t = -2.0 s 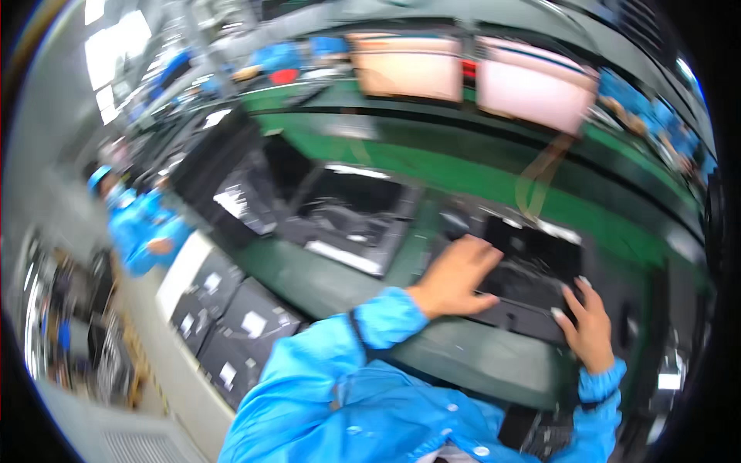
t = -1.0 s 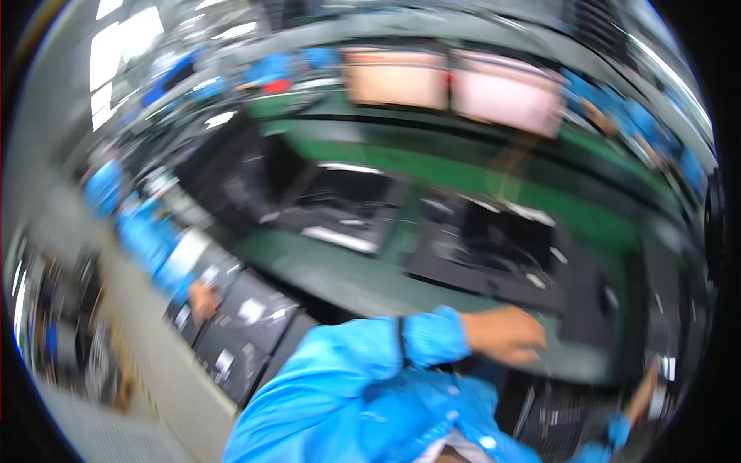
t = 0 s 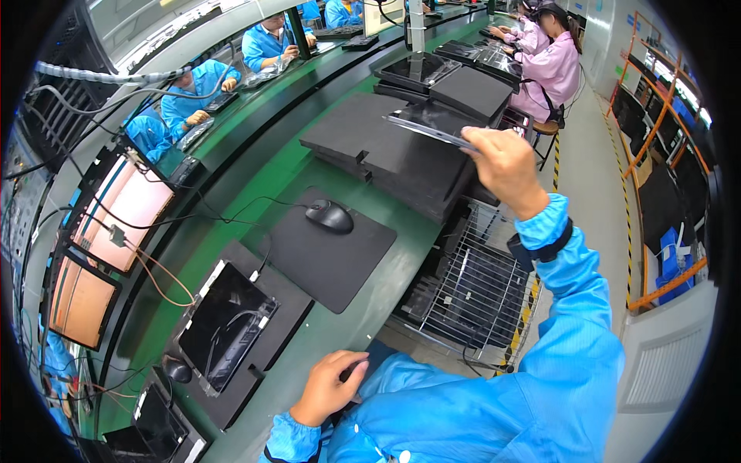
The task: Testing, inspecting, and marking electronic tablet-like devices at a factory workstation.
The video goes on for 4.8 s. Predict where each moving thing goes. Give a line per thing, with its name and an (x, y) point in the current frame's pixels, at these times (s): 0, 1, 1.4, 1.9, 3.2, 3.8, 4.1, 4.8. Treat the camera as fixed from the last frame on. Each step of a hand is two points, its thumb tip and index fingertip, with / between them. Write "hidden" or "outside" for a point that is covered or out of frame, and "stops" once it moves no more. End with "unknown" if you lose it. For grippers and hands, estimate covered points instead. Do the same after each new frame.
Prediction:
dark grey foam sheet: (382, 145) (392, 142) (370, 166) hidden outside outside outside outside
black pen: (205, 421) (205, 421) (205, 421) hidden (220, 433) outside outside outside
left hand: (367, 366)/(366, 356) (369, 360)/(368, 351) (321, 387)/(324, 377) outside outside outside outside outside
right hand: (472, 149)/(466, 135) (423, 199)/(416, 164) (432, 168)/(430, 138) unknown

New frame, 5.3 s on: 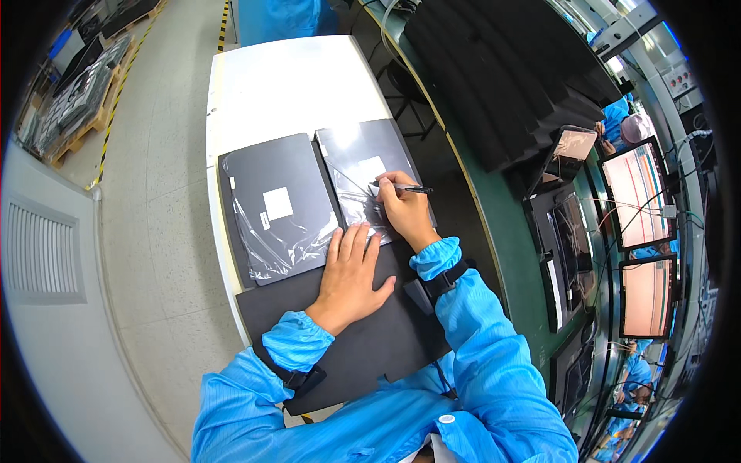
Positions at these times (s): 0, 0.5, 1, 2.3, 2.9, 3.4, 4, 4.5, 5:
black tablet in plastic film: (570, 245) (570, 245) (570, 245) (568, 260) (592, 182) (552, 161) (573, 168) stops
black pen: (405, 188) (406, 187) (411, 189) (570, 351) stops
black USB cable with white-taped plug: hidden hidden hidden (573, 300) (573, 325) stops
right hand: (383, 180)/(378, 183) (386, 183)/(382, 189) (389, 183)/(383, 187) (573, 308)/(577, 304) (588, 333)/(602, 327) (580, 330)/(594, 322) (588, 363)/(604, 358) outside outside

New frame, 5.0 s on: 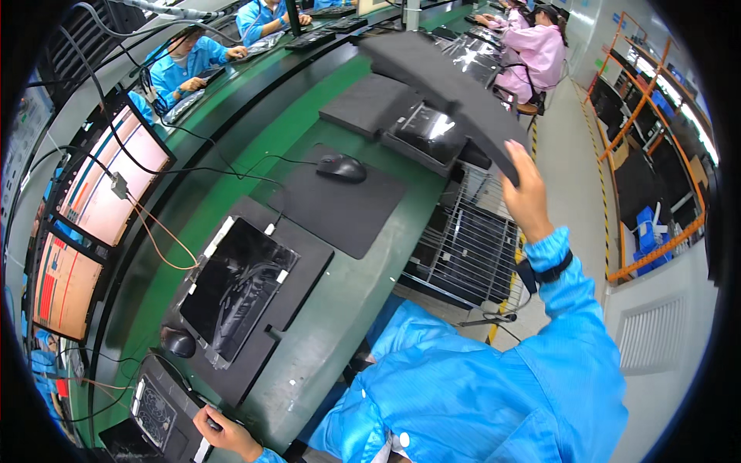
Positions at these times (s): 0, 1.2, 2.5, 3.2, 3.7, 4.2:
black tablet in plastic film: (428, 132) (425, 136) outside outside outside outside
dark grey foam sheet: (446, 93) (421, 332) stops
black USB cable with white-taped plug: (191, 391) (191, 391) (191, 391) (191, 391) (183, 420) outside
left hand: (207, 409)/(209, 409) (224, 407)/(223, 408) outside outside outside outside
right hand: (504, 177)/(509, 147) (436, 163)/(437, 139) (181, 350)/(163, 337) (179, 368)/(170, 364) (189, 421)/(181, 417) (190, 456)/outside

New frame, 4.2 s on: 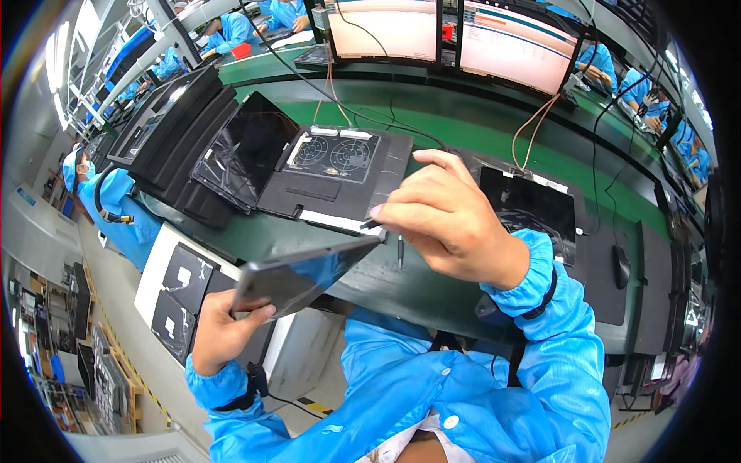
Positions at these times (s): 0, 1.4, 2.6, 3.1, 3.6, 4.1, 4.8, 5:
black tablet in plastic film: (307, 275) (314, 211) (336, 165) stops
black foam tray with yellow underside: (654, 287) (654, 287) (654, 287) (654, 287) (654, 292) (662, 289) (663, 274) (684, 291)
black USB cable with white-taped plug: (370, 223) (392, 179) stops
left hand: (268, 311)/(265, 296) (277, 205)/(269, 182) (307, 201)/(286, 171) (421, 293)/(425, 284) (450, 282)/(454, 278) (451, 285)/(454, 280) stops
right hand: (400, 228)/(382, 217) (373, 215)/(371, 211) (364, 246)/(367, 219) (598, 315)/(607, 306) (619, 357)/(641, 334) (644, 344)/(653, 320) (645, 315)/(659, 302) (678, 351)/(688, 343)

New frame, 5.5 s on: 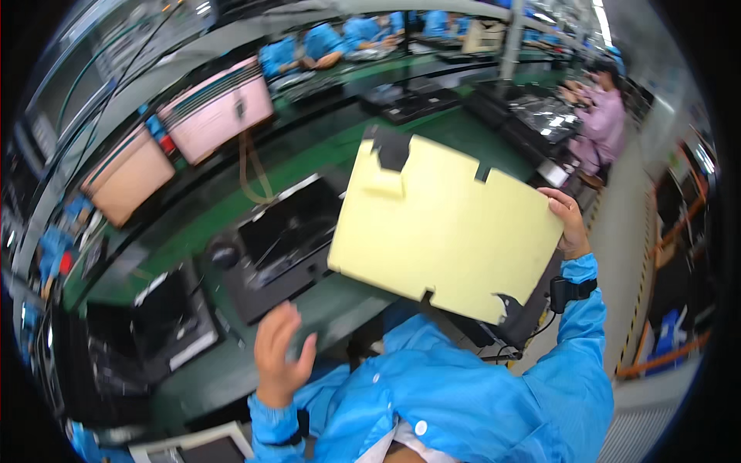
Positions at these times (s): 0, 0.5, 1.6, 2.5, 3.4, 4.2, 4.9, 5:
black foam tray with yellow underside: (446, 228) (359, 316) (257, 425) hidden hidden hidden hidden hidden
left hand: (313, 336)/(296, 315) (264, 307)/(231, 291) (305, 426)/(282, 417) (256, 376)/(254, 381) (259, 384)/(257, 389) (307, 422)/(307, 405) (336, 255)/(302, 226) (337, 255)/(302, 223)
right hand: (550, 200)/(537, 190) (450, 230)/(432, 219) (309, 428)/(262, 418) (392, 350)/(376, 329) (369, 348)/(357, 338) (353, 307)/(347, 297) (351, 190)/(349, 185) (349, 189)/(348, 185)

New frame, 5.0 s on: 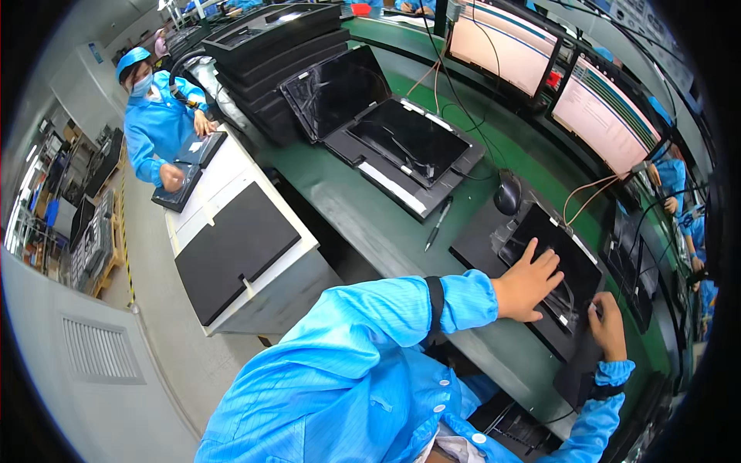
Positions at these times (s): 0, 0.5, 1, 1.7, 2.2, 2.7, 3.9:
black tablet in plastic film: (556, 263) (387, 184) (244, 225) (278, 225) (338, 224) stops
black tablet in plastic film: (655, 274) (655, 274) (655, 274) (655, 274) (655, 274) (655, 274) (643, 391)
black foam tray holding tablets: (632, 266) (632, 266) (632, 266) (632, 266) (632, 266) (617, 239) (633, 360)
black USB cable with white-taped plug: (593, 303) (571, 314) (542, 325) stops
left hand: (536, 317)/(560, 273) (369, 230)/(366, 219) (227, 223)/(232, 214) (476, 333)/(486, 329) (477, 323)/(482, 319) (478, 320)/(483, 317) (475, 315)/(478, 314)
right hand: (593, 305)/(597, 303) (612, 313)/(629, 288) (597, 357)/(612, 349) (597, 363)/(616, 352) (597, 364)/(613, 353) (640, 281)/(637, 298) (616, 417)/(611, 411)

